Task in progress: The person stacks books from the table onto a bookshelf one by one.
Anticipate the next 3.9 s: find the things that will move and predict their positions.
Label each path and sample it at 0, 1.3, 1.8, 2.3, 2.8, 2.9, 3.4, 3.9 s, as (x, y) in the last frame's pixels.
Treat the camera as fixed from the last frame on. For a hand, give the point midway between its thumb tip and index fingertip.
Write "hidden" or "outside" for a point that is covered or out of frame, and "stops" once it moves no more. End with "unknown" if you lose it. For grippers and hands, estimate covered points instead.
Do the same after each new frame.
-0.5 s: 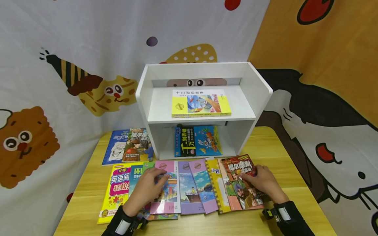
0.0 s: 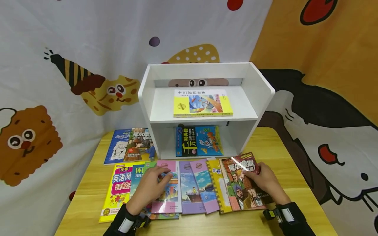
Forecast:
red-brown Sherlock Holmes book: (245, 182) (214, 172) (198, 146) (202, 145) (203, 128) (203, 125) (204, 119) (203, 113)
left hand: (173, 174) (199, 158) (171, 138) (179, 149) (179, 134) (180, 130) (181, 128) (183, 122)
right hand: (252, 172) (232, 160) (232, 154) (233, 154) (234, 138) (233, 135) (233, 129) (232, 124)

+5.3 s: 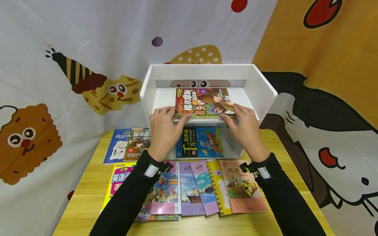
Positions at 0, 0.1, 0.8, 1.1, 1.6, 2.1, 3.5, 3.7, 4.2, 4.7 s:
yellow English reading workbook: (119, 182) (119, 182) (119, 182) (119, 182) (119, 182) (119, 182) (121, 189) (122, 186) (116, 183) (137, 165)
left hand: (185, 113) (185, 112) (184, 112) (180, 115) (177, 139) (165, 164) (118, 179) (117, 173) (111, 171) (125, 166)
right hand: (229, 111) (230, 111) (230, 110) (233, 113) (236, 140) (234, 167) (229, 175) (229, 176) (226, 177) (222, 179)

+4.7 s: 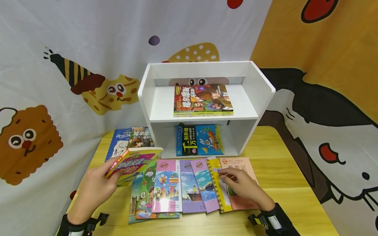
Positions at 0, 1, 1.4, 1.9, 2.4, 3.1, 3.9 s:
yellow English reading workbook: (132, 164) (185, 161) (192, 168) (187, 156) (194, 152) (197, 154) (199, 156)
left hand: (125, 166) (162, 156) (173, 160) (161, 149) (167, 153) (177, 159) (186, 164)
right hand: (222, 176) (211, 165) (216, 164) (218, 165) (227, 161) (222, 163) (219, 161)

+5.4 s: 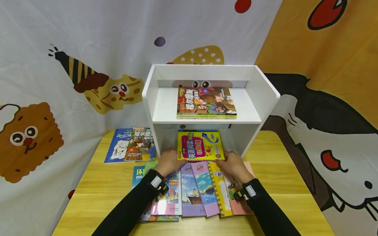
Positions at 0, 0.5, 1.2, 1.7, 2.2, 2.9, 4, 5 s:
salmon-pink Journey to the West book: (239, 188) (239, 188) (239, 188) (239, 188) (239, 188) (243, 186) (244, 186) (219, 175)
left hand: (185, 161) (184, 159) (182, 158) (181, 158) (180, 156) (171, 171) (182, 171) (196, 165)
right hand: (219, 159) (220, 156) (220, 156) (220, 156) (231, 153) (250, 177) (244, 163) (222, 162)

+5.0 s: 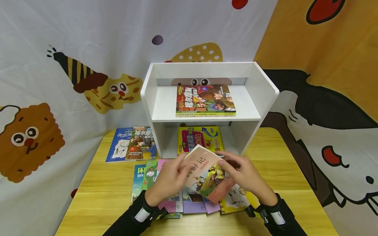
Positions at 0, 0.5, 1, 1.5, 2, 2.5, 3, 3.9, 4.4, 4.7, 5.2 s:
salmon-pink Journey to the West book: (209, 173) (197, 153) (200, 149) (204, 150) (206, 136) (207, 123) (207, 113) (207, 104) (206, 100) (206, 97) (206, 96)
left hand: (196, 163) (172, 144) (176, 146) (181, 154) (182, 141) (184, 129) (186, 124) (186, 113) (186, 111) (184, 111) (183, 109)
right hand: (221, 159) (228, 159) (232, 158) (230, 159) (232, 144) (232, 129) (235, 123) (234, 114) (232, 112) (232, 110) (232, 107)

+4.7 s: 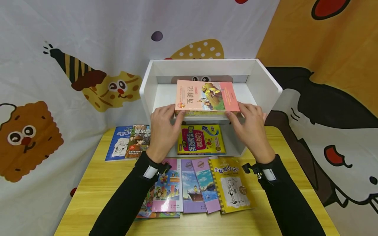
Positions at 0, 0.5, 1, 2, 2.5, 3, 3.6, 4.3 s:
green illustrated book: (148, 170) (148, 170) (148, 170) (148, 170) (148, 170) (150, 185) stops
left hand: (184, 109) (183, 108) (183, 108) (154, 150) (148, 170) (150, 172) stops
right hand: (233, 109) (233, 106) (233, 106) (238, 151) (231, 165) (221, 173) (211, 179) (171, 188)

